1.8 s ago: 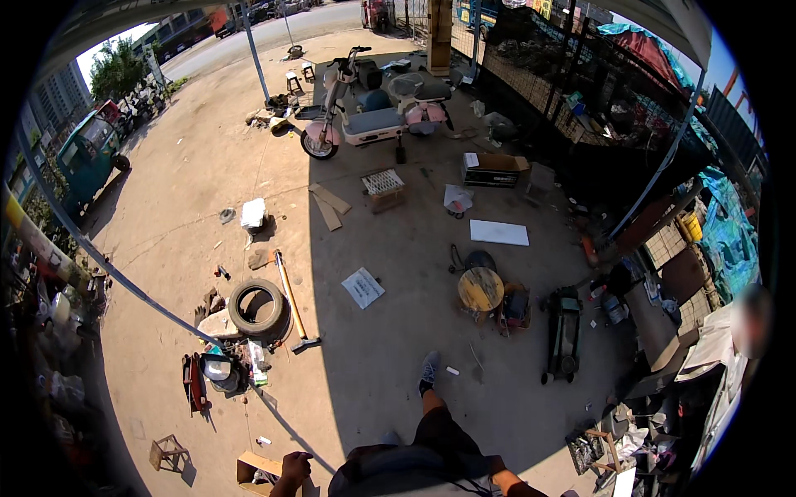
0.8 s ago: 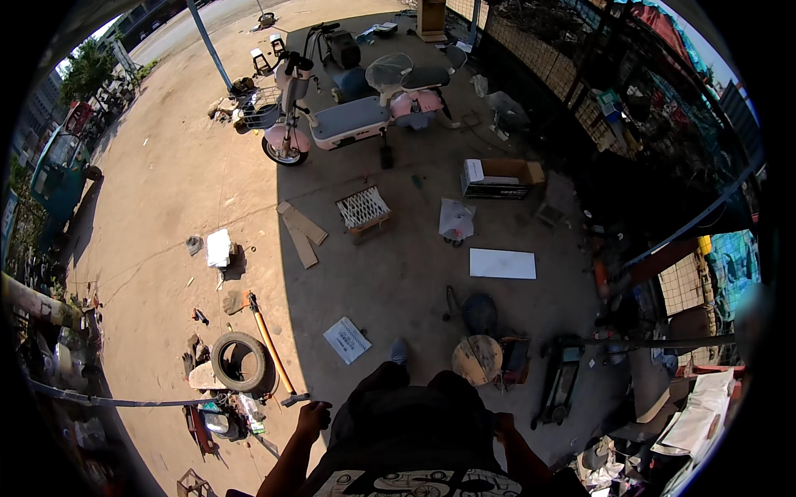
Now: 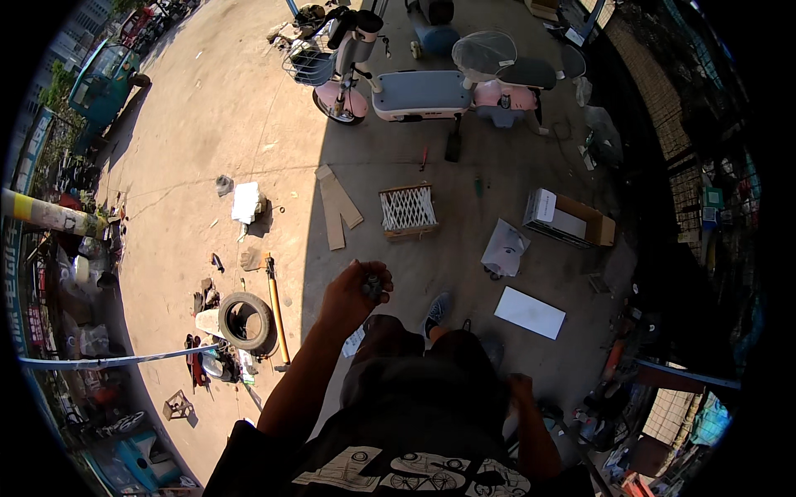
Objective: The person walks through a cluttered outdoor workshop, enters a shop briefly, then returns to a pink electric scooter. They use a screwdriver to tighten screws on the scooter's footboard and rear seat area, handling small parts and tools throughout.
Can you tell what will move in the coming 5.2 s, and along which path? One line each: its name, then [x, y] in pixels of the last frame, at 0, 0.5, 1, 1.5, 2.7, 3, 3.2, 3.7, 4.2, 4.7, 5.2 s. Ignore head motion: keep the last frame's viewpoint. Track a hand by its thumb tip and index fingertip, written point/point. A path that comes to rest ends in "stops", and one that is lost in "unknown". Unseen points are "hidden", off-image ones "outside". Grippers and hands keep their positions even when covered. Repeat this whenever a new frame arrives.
left hand: [360, 263]/[383, 269] [398, 231]/[406, 230] [406, 163]/[415, 166] [429, 116]/[438, 120] [436, 114]/[436, 117] [438, 111]/[440, 116] [438, 106]/[440, 112] [423, 101]/[427, 108] stops
right hand: [508, 377]/[506, 380] [527, 319]/[526, 324] [513, 266]/[512, 271] [515, 165]/[513, 172] [438, 116]/[433, 113] [437, 114]/[436, 114] [438, 112]/[437, 112] [464, 104]/[465, 102] [474, 104]/[477, 101] stops

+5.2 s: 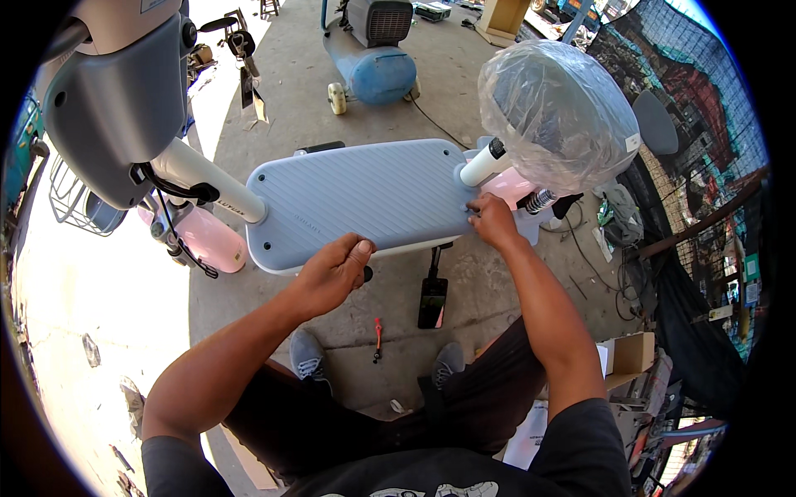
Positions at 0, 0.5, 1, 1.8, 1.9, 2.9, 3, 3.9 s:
small gray screw cap: hidden hidden hidden hidden hidden [412, 187] [435, 172] [451, 151]
left hand: [368, 241]/[376, 255] [377, 243]/[382, 255] [370, 241]/[376, 255] [345, 212]/[372, 243] [347, 213]/[373, 244] [353, 241]/[365, 259] [370, 248]/[376, 264] [383, 287]/[377, 294]
right hand: [473, 219]/[471, 206] [475, 221]/[472, 217] [472, 232]/[466, 210] [368, 268]/[353, 253] [367, 269]/[352, 254] [413, 188]/[418, 185] [435, 177]/[438, 173] [456, 150]/[456, 148]

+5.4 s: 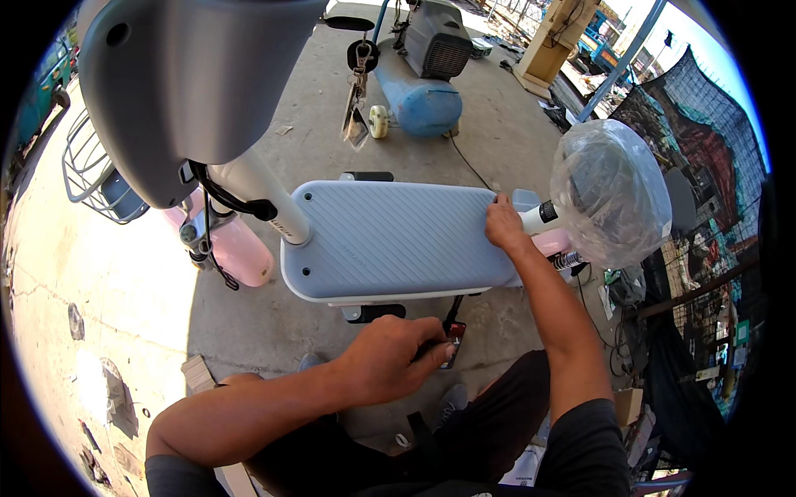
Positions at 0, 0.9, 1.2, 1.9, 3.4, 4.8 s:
small gray screw cap: [495, 200] [494, 202] [493, 204] [485, 217] hidden hidden
small gray screw cap: hidden hidden hidden [368, 316] [303, 269] [312, 274]
left hand: [451, 351]/[436, 351] [447, 355]/[434, 354] [436, 356]/[425, 354] [357, 248]/[390, 274] [429, 356]/[413, 341] [440, 367]/[423, 352]
right hand: [494, 221]/[491, 214] [483, 218]/[491, 204] [481, 223]/[485, 205] [388, 316]/[372, 293] [313, 267]/[312, 264] [329, 287]/[318, 267]

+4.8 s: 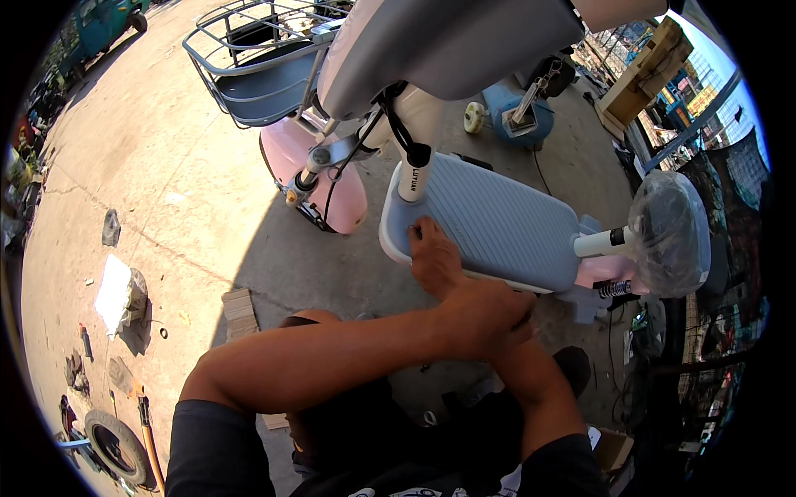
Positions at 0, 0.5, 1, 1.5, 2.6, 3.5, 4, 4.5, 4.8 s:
small gray screw cap: hidden hidden [488, 264] [524, 219] [431, 155] [430, 161] [430, 163] [438, 170] [438, 170]
left hand: [530, 331]/[516, 317] [490, 217]/[500, 261] [483, 204]/[504, 237] [482, 213]/[498, 246] [544, 314]/[527, 304] [550, 329]/[537, 320] [542, 316]/[529, 310] [534, 317]/[529, 312] [543, 347]/[539, 342]
right hand: [419, 250]/[413, 229] [460, 224]/[458, 218] [490, 273]/[495, 263] [520, 215]/[516, 215] [427, 158]/[425, 156] [422, 165]/[420, 171] [423, 175]/[418, 163] [530, 302]/[528, 295] [540, 370]/[540, 366]

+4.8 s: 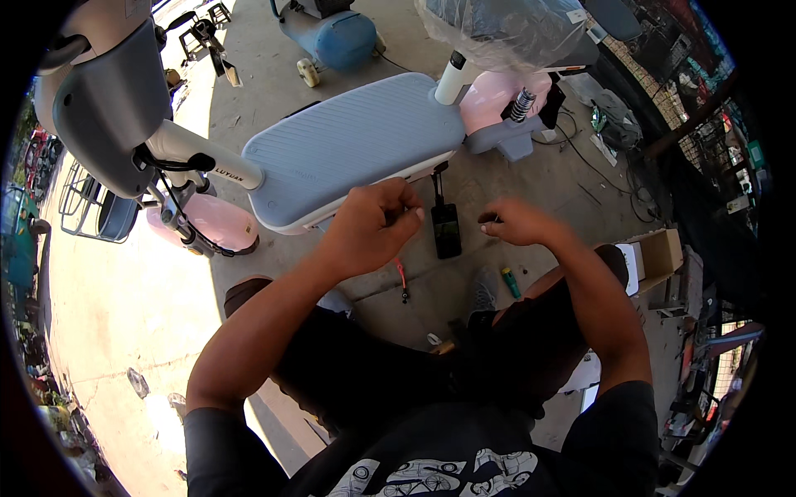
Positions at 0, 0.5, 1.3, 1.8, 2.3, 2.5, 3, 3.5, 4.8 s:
left hand: [415, 216]/[409, 214] [639, 478]/[651, 480] [643, 460]/[644, 476] [637, 467]/[638, 476] [629, 467]/[636, 474] [619, 465]/[618, 478] [565, 313]/[552, 318] [429, 157]/[411, 168] [434, 156]/[412, 164]
right hand: [485, 233]/[488, 228] [505, 229]/[508, 219] [526, 236]/[529, 230] [526, 235]/[528, 227] [517, 229]/[524, 223] [522, 232]/[531, 227] [519, 235]/[525, 231] [584, 169]/[581, 166] [526, 307]/[530, 300]

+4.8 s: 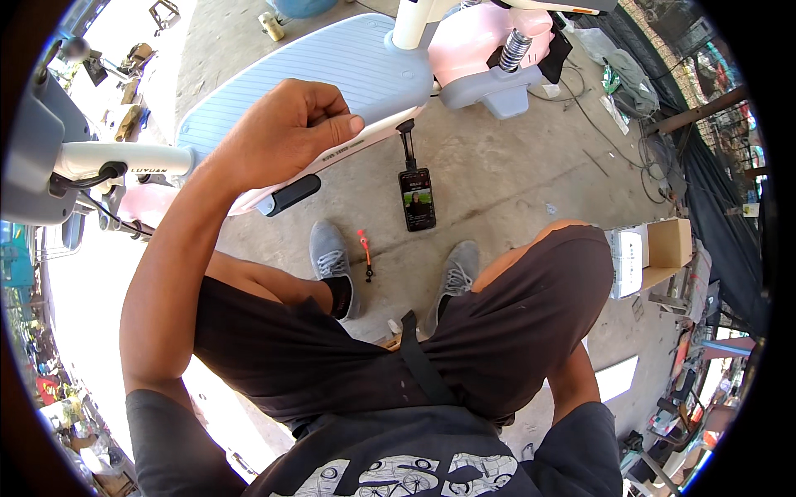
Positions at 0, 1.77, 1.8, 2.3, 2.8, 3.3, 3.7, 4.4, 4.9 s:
green-handled screwdriver: hidden [586, 193] [584, 192] [578, 190] [574, 189] [565, 177] [557, 165] stops
left hand: [362, 122]/[336, 135] [385, 121]/[361, 125] [384, 121]/[360, 126] [390, 123]/[364, 129] [385, 124]/[359, 129] [374, 131]/[357, 133] stops
right hand: [514, 286]/[520, 278] [603, 204]/[599, 206] [603, 203]/[598, 205] [596, 199]/[591, 202] [592, 200]/[586, 202] [578, 192]/[574, 194] [569, 180]/[564, 183] [569, 177]/[565, 181] [564, 181]/[559, 183]

